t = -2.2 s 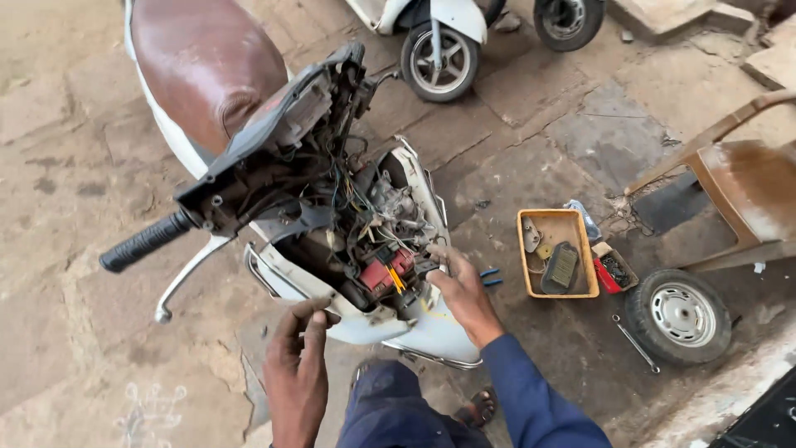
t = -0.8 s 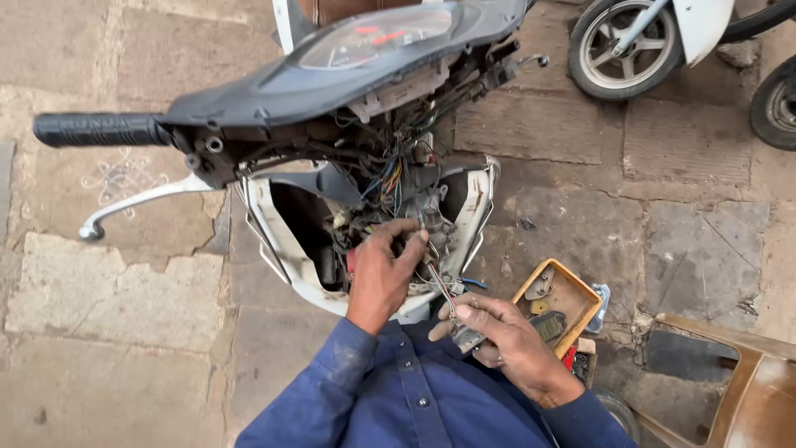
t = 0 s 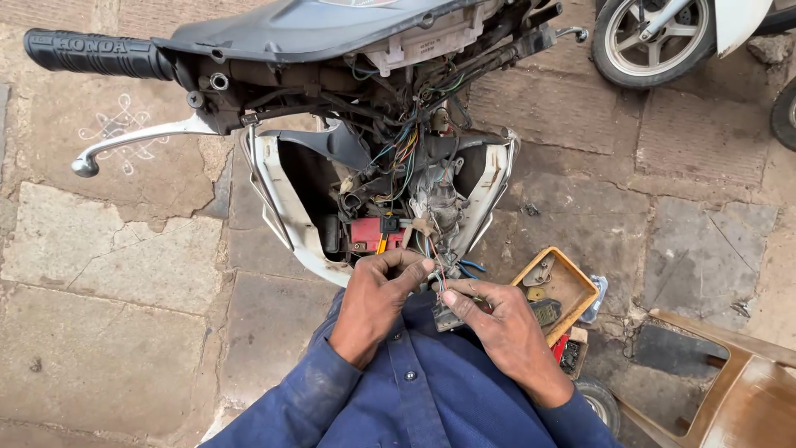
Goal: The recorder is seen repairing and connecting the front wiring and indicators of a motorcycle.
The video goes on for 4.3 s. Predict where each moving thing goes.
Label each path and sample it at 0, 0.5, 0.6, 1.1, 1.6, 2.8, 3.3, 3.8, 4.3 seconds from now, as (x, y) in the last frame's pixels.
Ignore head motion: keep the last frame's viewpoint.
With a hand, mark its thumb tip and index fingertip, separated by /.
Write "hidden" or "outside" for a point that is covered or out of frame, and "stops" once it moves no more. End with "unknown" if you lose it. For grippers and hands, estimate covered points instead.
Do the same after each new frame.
black switch connector with wire harness: (448, 316) (437, 311) (436, 313) (441, 311) (440, 310) (426, 319) (502, 302) (505, 258) (508, 224)
yellow test wire with red clip: hidden hidden hidden (463, 283) (471, 309) (462, 322) (492, 271) (542, 178) hidden
left hand: (430, 265)/(432, 276) (424, 268)/(424, 273) (426, 270)/(426, 274) (437, 272)/(432, 271) (431, 266)/(427, 271) (449, 283)/(446, 302) (462, 282)/(460, 273) (427, 141)/(403, 121) (418, 121)/(413, 116)
right hand: (446, 297)/(442, 289) (436, 266)/(437, 261) (438, 265)/(435, 259) (446, 254)/(442, 251) (441, 251)/(438, 259) (468, 263)/(450, 270) (515, 238)/(505, 253) (514, 159)/(527, 156) (458, 137)/(462, 135)

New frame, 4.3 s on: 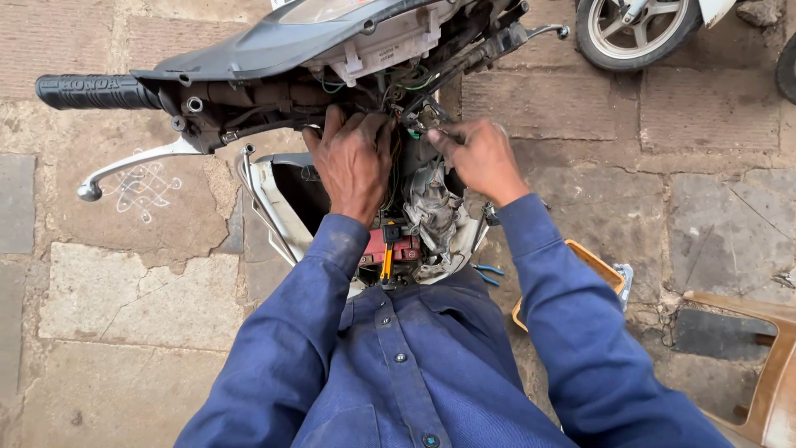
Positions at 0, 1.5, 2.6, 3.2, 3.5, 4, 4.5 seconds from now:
black switch connector with wire harness: (494, 215) (494, 215) (494, 215) (494, 215) (490, 231) (403, 229) (404, 206)
yellow test wire with red clip: hidden (448, 132) hidden hidden (467, 250) (415, 244) (432, 255)
left hand: (386, 127)/(381, 124) (375, 130)/(369, 122) (373, 131)/(366, 123) (374, 134)/(367, 128) (368, 136)/(359, 122) (387, 128)/(387, 142) (387, 154)/(392, 170)
right hand: (428, 138)/(434, 136) (444, 123)/(445, 105) (434, 134)/(450, 121) (456, 143)/(466, 134) (459, 215)/(469, 208) (394, 248)/(400, 238) (449, 201)/(448, 191)

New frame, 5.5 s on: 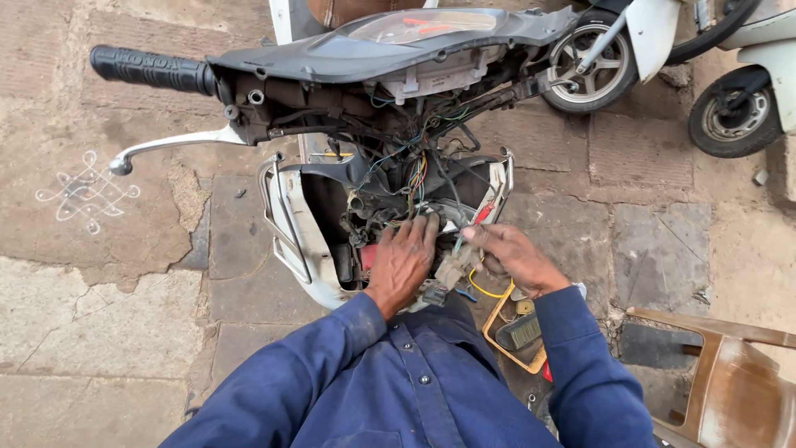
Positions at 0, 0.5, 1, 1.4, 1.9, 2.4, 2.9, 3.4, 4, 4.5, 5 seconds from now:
black switch connector with wire harness: (434, 294) (451, 295) (431, 320) (467, 314) (515, 279) (509, 268) (526, 258) (519, 265) (496, 283) (489, 275) (485, 278)
chrome indicator lamp housing: (445, 220) (428, 239) (428, 239) (428, 239) (437, 239) (432, 287) (440, 316) (449, 334) (459, 333) (453, 313) (458, 311)
yellow test wire with red clip: (480, 286) (478, 293) (466, 348) (465, 364) (480, 332) (480, 326) (494, 307) (491, 311) (479, 343) (475, 331) (479, 331)
left hand: (424, 250)/(431, 214) (450, 295)/(414, 233) (429, 308)/(419, 265) (441, 300)/(446, 280) (422, 244)/(426, 208) (420, 264)/(436, 271) (424, 293)/(433, 287) (428, 322)/(433, 290) (443, 315)/(454, 298) (440, 273)/(442, 292) (456, 214)/(464, 222)
right hand: (472, 232)/(477, 251) (491, 245)/(482, 250) (429, 353)/(455, 323) (463, 337)/(478, 316) (552, 299)/(519, 268) (546, 270)/(504, 267) (556, 265)/(522, 258) (539, 269)/(517, 261) (515, 283)/(495, 276) (492, 278)/(488, 266) (485, 277)/(476, 271)

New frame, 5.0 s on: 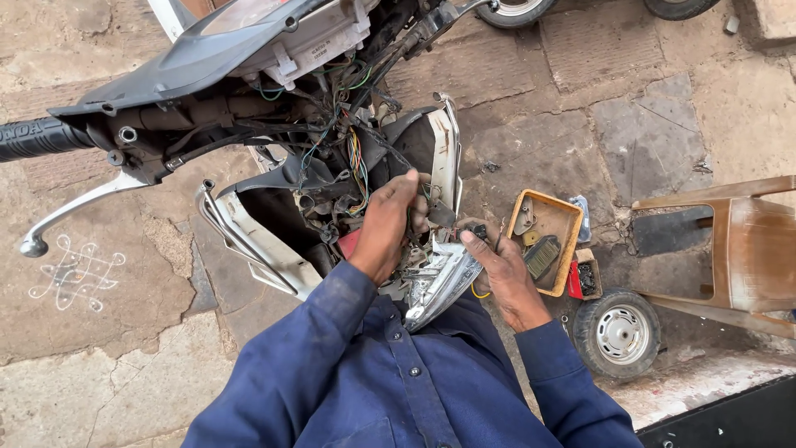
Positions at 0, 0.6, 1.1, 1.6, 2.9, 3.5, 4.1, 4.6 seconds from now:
black switch connector with wire harness: (475, 233) (477, 235) (476, 231) (478, 229) (489, 218) (493, 219) (507, 210) (502, 207)
chrome indicator lamp housing: (443, 283) (443, 281) (444, 278) (446, 275) (447, 274) (446, 276) (440, 275) (428, 268)
yellow test wire with red clip: (478, 292) (478, 295) (477, 293) (482, 286) (486, 284) (487, 283) (498, 262) (501, 261)
left hand: (414, 181)/(428, 186) (395, 181)/(404, 202) (389, 183)/(403, 196) (393, 183)/(405, 200) (440, 233)/(452, 228) (439, 236)/(451, 233) (433, 239)/(428, 225) (423, 252)/(407, 237)
right hand: (465, 236)/(458, 231) (470, 236)/(461, 234) (472, 233)/(461, 232) (494, 222)/(469, 233) (508, 216)/(485, 202) (516, 212)/(488, 202) (522, 211)/(500, 194) (517, 204)/(493, 201)

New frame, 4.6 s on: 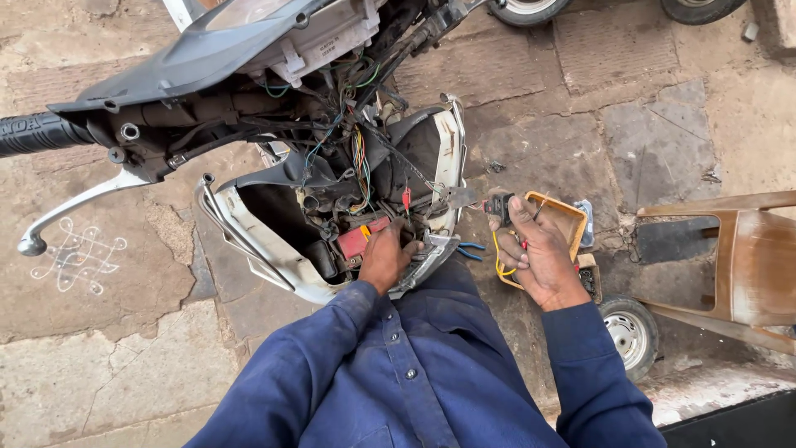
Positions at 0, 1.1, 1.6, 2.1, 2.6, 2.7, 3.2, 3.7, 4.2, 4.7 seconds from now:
black switch connector with wire harness: (502, 207) (490, 222) (468, 235) (463, 235) (499, 218) (495, 222) (500, 209) (504, 202) stops
yellow test wire with red clip: (499, 261) (487, 264) (487, 277) (497, 289) (500, 267) (495, 272) (476, 263) (489, 258) (493, 255) (498, 258)
left hand: (421, 248)/(406, 231) (398, 256)/(402, 229) (408, 237)/(399, 219) (399, 239)/(400, 231) (407, 226)/(394, 217) (407, 221)/(395, 211) (401, 221)/(384, 221) (402, 220)/(387, 215) (398, 223)/(398, 229) (403, 224)/(397, 238)
right hand: (518, 203)/(494, 200) (507, 210)/(479, 209) (485, 219)/(456, 229) (481, 236)/(454, 223) (514, 223)/(487, 210) (511, 222)/(483, 210) (516, 218)/(493, 190) (519, 208)/(495, 190) stops

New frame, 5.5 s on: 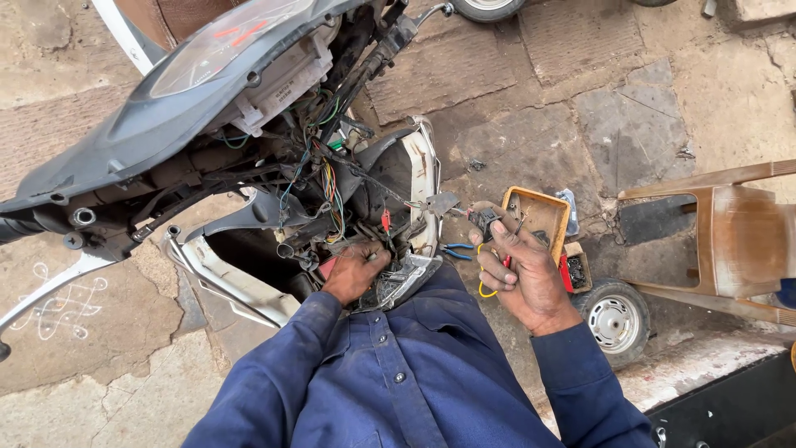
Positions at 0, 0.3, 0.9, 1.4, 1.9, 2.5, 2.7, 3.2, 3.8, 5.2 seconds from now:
black switch connector with wire harness: (486, 221) (487, 223) (481, 223) (480, 221) (479, 223) (477, 226) (477, 225) (475, 230) stops
yellow test wire with red clip: (480, 277) (482, 280) (479, 280) (480, 282) (478, 282) (478, 283) (478, 283) (478, 287) (479, 293) (461, 282)
left hand: (384, 254)/(377, 263) (386, 253)/(382, 265) (385, 251)/(378, 254) (385, 251)/(385, 264) (371, 243)/(369, 249) (386, 238)/(386, 251) (385, 253)/(381, 256) (380, 253)/(381, 259) stops
right hand: (498, 225)/(474, 210) (500, 225)/(477, 207) (495, 226)/(471, 211) (495, 223)/(470, 211) (494, 222)/(470, 211) (496, 222)/(469, 215) (495, 220)/(470, 214) (496, 212)/(470, 232) (487, 226)/(460, 223) (490, 224)/(463, 213)

